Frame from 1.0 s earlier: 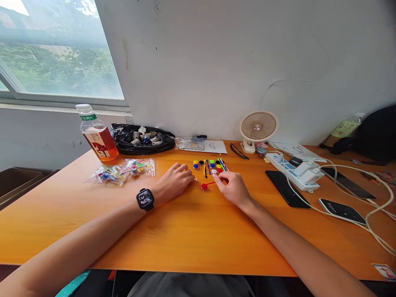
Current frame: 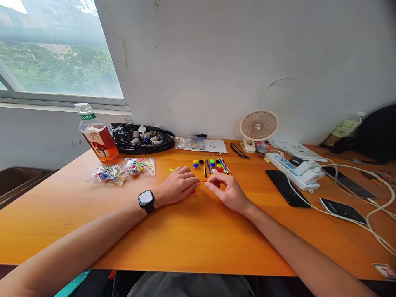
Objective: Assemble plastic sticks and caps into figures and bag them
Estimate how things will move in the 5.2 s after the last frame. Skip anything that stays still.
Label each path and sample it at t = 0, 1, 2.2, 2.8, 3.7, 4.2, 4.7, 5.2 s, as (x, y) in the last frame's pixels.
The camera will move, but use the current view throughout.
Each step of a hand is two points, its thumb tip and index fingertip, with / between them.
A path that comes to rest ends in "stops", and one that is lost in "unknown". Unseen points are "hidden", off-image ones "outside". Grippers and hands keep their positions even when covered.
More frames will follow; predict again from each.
red plastic stick: (202, 182) (202, 177) (204, 176) (203, 178) (202, 188) stops
left hand: (199, 185)/(198, 185) (193, 182)/(196, 183) (194, 180)/(196, 184) (193, 182)/(196, 185) (200, 192)/(201, 191) (203, 193)/(202, 194) (203, 193)/(202, 197) (204, 193)/(201, 198)
right hand: (206, 182)/(208, 188) (227, 181)/(232, 185) (211, 179)/(218, 182) (209, 175)/(210, 174) (203, 187)/(205, 187) (204, 190)/(206, 193) stops

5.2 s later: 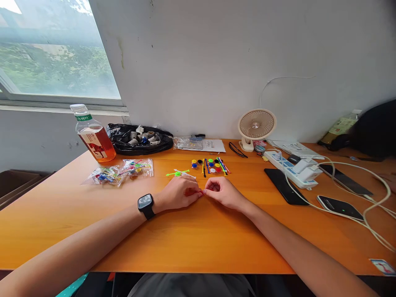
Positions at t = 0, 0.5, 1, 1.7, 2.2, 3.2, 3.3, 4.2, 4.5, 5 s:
blue round cap: (194, 166) (194, 166) (194, 166) (194, 166) (194, 166) hidden hidden (194, 176) (195, 178) (198, 187)
left hand: (202, 193)/(199, 198) (201, 189)/(199, 190) (188, 169)/(188, 173) (192, 177)/(197, 169) (193, 177)/(197, 167) (196, 180)/(201, 173) (194, 180)/(201, 175) (195, 179)/(200, 175) (197, 181)/(200, 179) (200, 188)/(200, 186)
right hand: (201, 191)/(206, 194) (201, 188)/(205, 191) (214, 167)/(224, 188) (208, 180)/(201, 173) (210, 179)/(204, 174) (211, 178)/(209, 178) (211, 178)/(211, 180) (215, 177)/(215, 180) stops

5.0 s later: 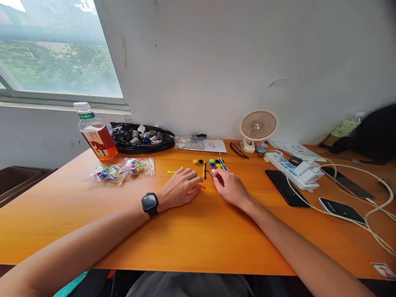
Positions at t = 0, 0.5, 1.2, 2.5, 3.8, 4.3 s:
red plastic stick: (200, 186) (197, 178) stops
blue plastic stick: (210, 173) (210, 175) (209, 176) (200, 185) (200, 192) (201, 192)
blue round cap: (199, 187) (202, 196) (201, 192) (201, 192) (201, 194) (202, 196)
green stick-and-cap spinner: (172, 172) (172, 172) (172, 172) (184, 174) (175, 172) (175, 172)
left hand: (201, 188)/(201, 186) (204, 200)/(214, 194) (205, 199)/(206, 191) (183, 168)/(188, 168) (200, 194)/(199, 193) (199, 193)/(199, 197)
right hand: (216, 178)/(215, 180) (215, 178)/(217, 180) (215, 178)/(217, 179) (208, 185)/(206, 187) (205, 192)/(204, 194) (205, 193)/(204, 195)

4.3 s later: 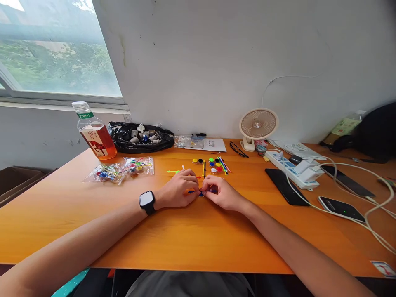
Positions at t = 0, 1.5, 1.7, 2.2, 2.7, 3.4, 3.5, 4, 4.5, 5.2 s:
blue plastic stick: (200, 191) (206, 195) (207, 189) (202, 193) (202, 193) (202, 193) (202, 193) (202, 193) (204, 195) (193, 187)
blue round cap: (201, 195) (201, 192) (202, 192) (202, 194) (202, 194) (202, 194) (202, 194) (202, 194) (199, 193) (186, 180)
black plastic stick: (205, 169) (205, 169) (205, 169) (205, 169) (205, 169) (209, 172) (209, 172) (208, 175) stops
left hand: (199, 192)/(198, 196) (200, 193)/(204, 191) (201, 193)/(202, 192) (195, 176)/(197, 177) (195, 177)/(197, 177) (194, 175)/(195, 176) (193, 174)/(193, 174) (202, 188)/(201, 175) (204, 198)/(205, 194) (201, 180)/(209, 177)
right hand: (204, 192)/(203, 194) (210, 175)/(215, 187) (210, 173)/(211, 185) (214, 167)/(229, 183) (211, 177)/(209, 181) (213, 178)/(208, 180) (212, 180)/(209, 180) (216, 180)/(217, 182) (216, 179)/(209, 176) (212, 180)/(212, 182)

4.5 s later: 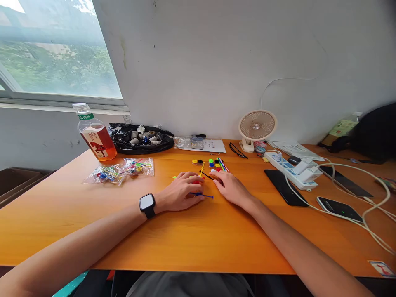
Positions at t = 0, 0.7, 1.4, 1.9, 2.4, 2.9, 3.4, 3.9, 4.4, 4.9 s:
blue plastic stick: (204, 196) (193, 188) (184, 181) stops
blue round cap: (199, 194) (185, 181) stops
black plastic stick: (207, 176) (208, 178) (207, 167) (208, 163) (206, 165) (205, 162) (205, 159) (203, 161) (202, 162) (205, 169)
black round cap: (200, 162) (200, 162) (200, 162) (200, 162) (200, 162) (200, 162) (200, 162) (200, 162) (200, 162) (198, 171)
left hand: (204, 199)/(204, 195) (201, 181)/(208, 178) unknown
right hand: (215, 180)/(209, 176) (212, 181)/(211, 183) (217, 174)/(211, 177) (216, 174)/(206, 172) (212, 177)/(203, 169) (206, 179)/(202, 168) (206, 178)/(203, 166) (207, 180)/(203, 170) (209, 175)/(202, 170) (216, 174)/(210, 178)

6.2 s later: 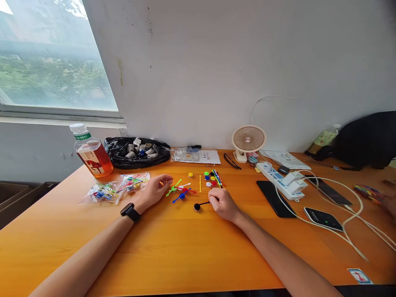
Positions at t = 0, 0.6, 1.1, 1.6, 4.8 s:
black plastic stick: (204, 204) (199, 205) (199, 205) (199, 199) (191, 213)
right hand: (212, 196)/(217, 204) (210, 201)/(212, 207) (209, 201)/(211, 206) (209, 200)/(208, 201) (195, 211)/(195, 204)

